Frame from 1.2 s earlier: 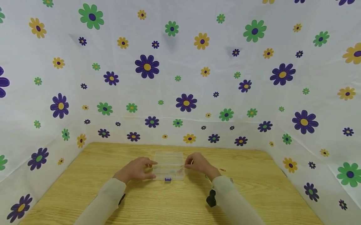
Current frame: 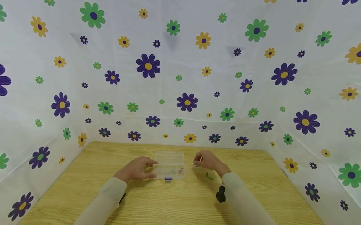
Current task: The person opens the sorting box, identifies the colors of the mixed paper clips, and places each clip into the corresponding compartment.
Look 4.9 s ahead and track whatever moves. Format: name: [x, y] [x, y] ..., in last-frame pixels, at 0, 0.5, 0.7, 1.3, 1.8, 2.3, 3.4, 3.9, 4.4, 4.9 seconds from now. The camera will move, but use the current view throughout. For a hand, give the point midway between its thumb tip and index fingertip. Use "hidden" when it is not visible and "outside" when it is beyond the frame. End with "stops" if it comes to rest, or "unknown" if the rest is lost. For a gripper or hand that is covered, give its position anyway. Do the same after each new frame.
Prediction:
blue paper clip: [196, 166] [196, 166] [196, 166] [196, 166] [196, 166] [195, 164] [180, 166] [175, 167] [173, 170] [173, 172]
right hand: [194, 161] [201, 164] [200, 164] [198, 164] [198, 164] [198, 163] [184, 164] [179, 166] stops

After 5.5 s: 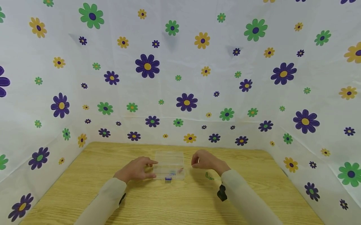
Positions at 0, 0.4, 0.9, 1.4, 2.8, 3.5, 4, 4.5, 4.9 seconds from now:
green paper clip: [210, 178] [210, 178] [210, 178] [210, 178] [210, 175] [197, 169] [186, 167] [179, 167] [174, 168]
right hand: [193, 165] [199, 166] [204, 170] [209, 173] [209, 174] [198, 168] [188, 164] [182, 166] [177, 166]

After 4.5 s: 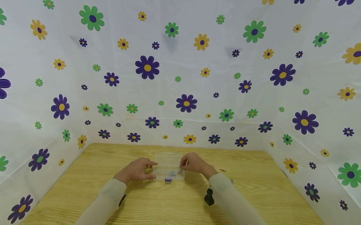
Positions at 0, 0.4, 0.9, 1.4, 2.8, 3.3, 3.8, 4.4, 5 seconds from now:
green paper clip: [206, 176] [206, 176] [206, 176] [206, 176] [206, 175] [204, 174] [196, 169] [187, 166] [176, 167]
right hand: [182, 167] [177, 167] [180, 166] [196, 166] [207, 173] [205, 171] [198, 167] [190, 164] [181, 164]

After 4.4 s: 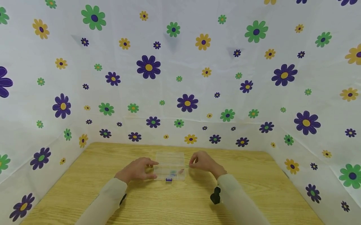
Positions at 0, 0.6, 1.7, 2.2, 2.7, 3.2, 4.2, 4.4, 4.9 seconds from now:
green paper clip: [187, 166] [177, 166] [174, 169] [174, 169] [174, 169] hidden hidden hidden hidden
right hand: [191, 164] [181, 164] [190, 164] [207, 163] [218, 166] [223, 169] [224, 170] [224, 170] [221, 169]

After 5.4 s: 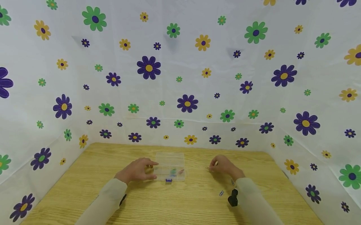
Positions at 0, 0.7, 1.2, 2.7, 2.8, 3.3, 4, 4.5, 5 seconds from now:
red paper clip: [208, 167] [193, 166] [184, 167] [181, 169] [181, 169] hidden hidden hidden hidden
right hand: [210, 167] [197, 165] [188, 166] [208, 170] [209, 172] [215, 181] [221, 188] [221, 189] [218, 187]

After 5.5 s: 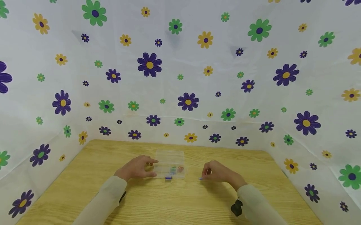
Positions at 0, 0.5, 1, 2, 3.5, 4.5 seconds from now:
blue paper clip: [201, 179] [182, 170] [175, 172] stops
blue paper clip: [232, 181] [232, 181] [232, 181] [232, 181] [232, 181] [223, 178]
right hand: [203, 176] [186, 167] [179, 167] [188, 167] [231, 176] [224, 175]

